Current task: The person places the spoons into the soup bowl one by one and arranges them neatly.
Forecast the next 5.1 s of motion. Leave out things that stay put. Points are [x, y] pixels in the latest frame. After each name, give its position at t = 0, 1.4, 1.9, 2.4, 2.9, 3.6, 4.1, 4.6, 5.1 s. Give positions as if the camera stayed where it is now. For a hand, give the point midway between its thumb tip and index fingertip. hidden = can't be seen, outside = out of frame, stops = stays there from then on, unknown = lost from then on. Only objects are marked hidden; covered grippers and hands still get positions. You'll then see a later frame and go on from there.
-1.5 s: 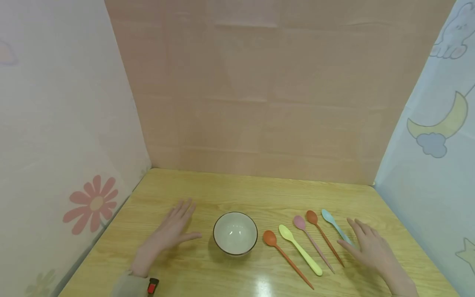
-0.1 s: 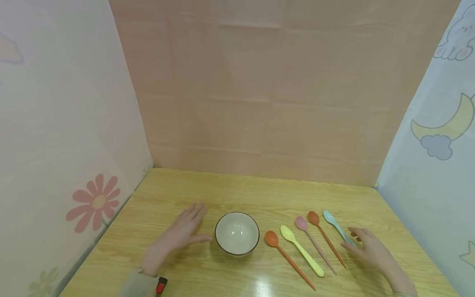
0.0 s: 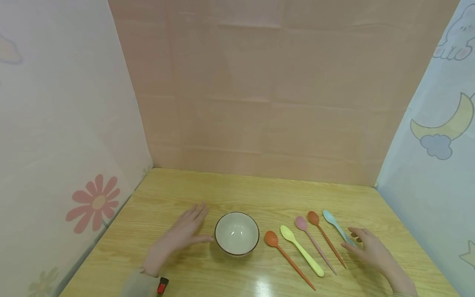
light blue plastic spoon: [339, 229] [339, 229] [339, 229] [339, 229] [339, 229] [339, 229] [337, 225] [333, 220] [320, 216]
left hand: [213, 225] [224, 234] stops
right hand: [352, 240] [351, 244] [353, 245] [355, 245] [355, 246] [355, 246] [357, 243] [351, 236] [338, 232]

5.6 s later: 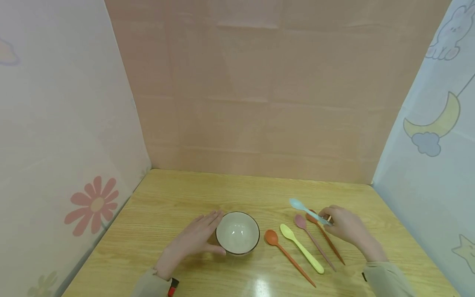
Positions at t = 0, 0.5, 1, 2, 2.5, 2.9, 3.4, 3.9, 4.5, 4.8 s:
light blue plastic spoon: [310, 212] [302, 212] [293, 214] [281, 217] [274, 219] [265, 222] [259, 229] [254, 234] [250, 238] [249, 239]
right hand: [328, 226] [321, 227] [314, 227] [302, 228] [295, 229] [286, 230] [280, 236] [274, 241] stops

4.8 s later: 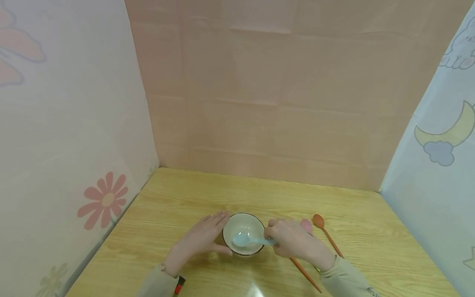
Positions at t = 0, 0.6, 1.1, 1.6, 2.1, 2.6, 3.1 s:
right hand: [280, 247] [278, 249] [275, 249] [274, 250] [273, 242] [280, 241] [292, 237]

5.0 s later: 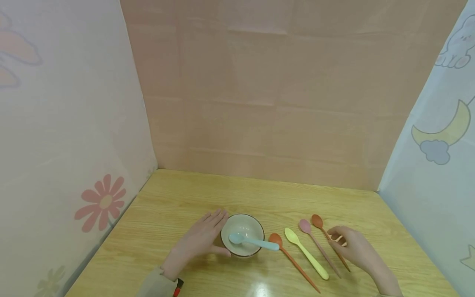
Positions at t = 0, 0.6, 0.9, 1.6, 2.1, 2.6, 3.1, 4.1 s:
right hand: [334, 243] [339, 245] [340, 247] [339, 251] [339, 251] [340, 252] stops

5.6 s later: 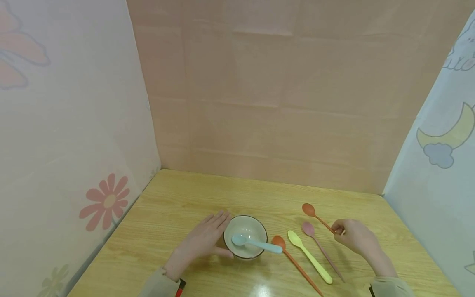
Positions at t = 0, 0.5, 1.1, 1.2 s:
orange-brown wooden spoon: [327, 226] [320, 222] [312, 222] [310, 222]
right hand: [341, 237] [334, 235] [325, 234] [324, 234]

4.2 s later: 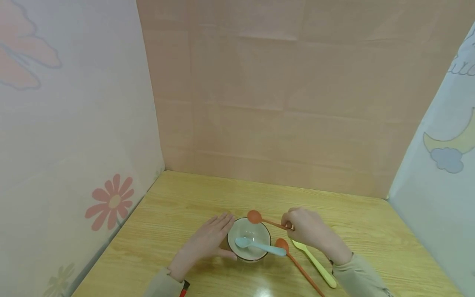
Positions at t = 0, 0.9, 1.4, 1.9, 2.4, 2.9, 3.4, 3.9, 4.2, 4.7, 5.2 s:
orange-brown wooden spoon: hidden [270, 231] [267, 236] [266, 239] [266, 241] stops

